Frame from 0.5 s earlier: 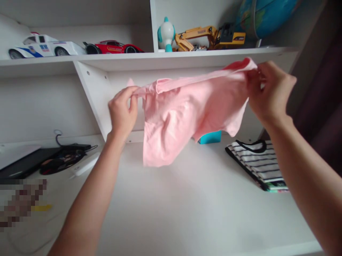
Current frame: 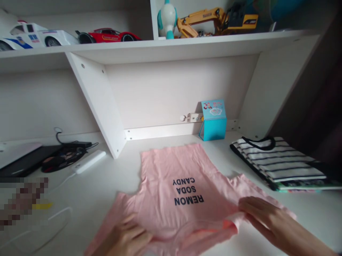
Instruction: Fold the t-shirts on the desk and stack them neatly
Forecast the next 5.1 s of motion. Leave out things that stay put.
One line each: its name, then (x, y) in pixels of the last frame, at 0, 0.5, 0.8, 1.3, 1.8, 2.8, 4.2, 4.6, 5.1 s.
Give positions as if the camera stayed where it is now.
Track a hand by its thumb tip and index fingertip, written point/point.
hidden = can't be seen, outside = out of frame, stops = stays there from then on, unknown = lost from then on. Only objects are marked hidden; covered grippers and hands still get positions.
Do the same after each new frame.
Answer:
pink t-shirt: (182, 196) (196, 185) (178, 189) (176, 186) (180, 184) (179, 185) (180, 184) (184, 183) (196, 182)
right hand: (246, 216)/(234, 210) (278, 139)/(264, 128) (212, 124)/(208, 121) (196, 161)/(194, 153) (215, 197)/(215, 203) (188, 149)/(188, 145) (122, 243)/(128, 224) (161, 213)/(152, 212) (186, 218)/(182, 219)

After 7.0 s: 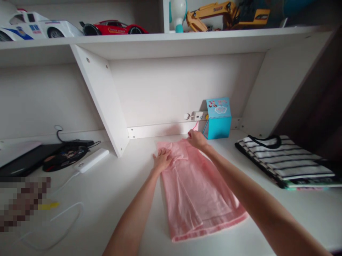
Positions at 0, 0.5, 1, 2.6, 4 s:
pink t-shirt: (198, 186) (192, 192) (192, 190) (197, 197) (190, 178)
left hand: (171, 157)/(170, 150) (168, 153)/(168, 148) (170, 155)/(170, 150) (163, 227)/(168, 220) (171, 176)/(168, 161)
right hand: (189, 138)/(189, 137) (196, 176)/(196, 170) (220, 207)/(211, 189) (243, 212)/(229, 208) (212, 177)/(206, 161)

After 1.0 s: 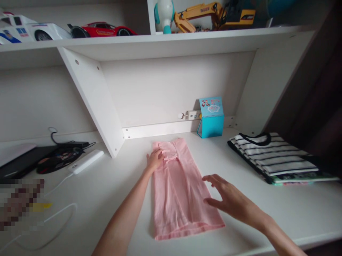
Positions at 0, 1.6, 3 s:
pink t-shirt: (181, 188) (183, 195) (181, 177)
left hand: (163, 155)/(164, 150) (148, 225)/(155, 218) (162, 175)/(161, 161)
right hand: (206, 204)/(200, 187) (226, 208)/(215, 205) (203, 176)/(197, 160)

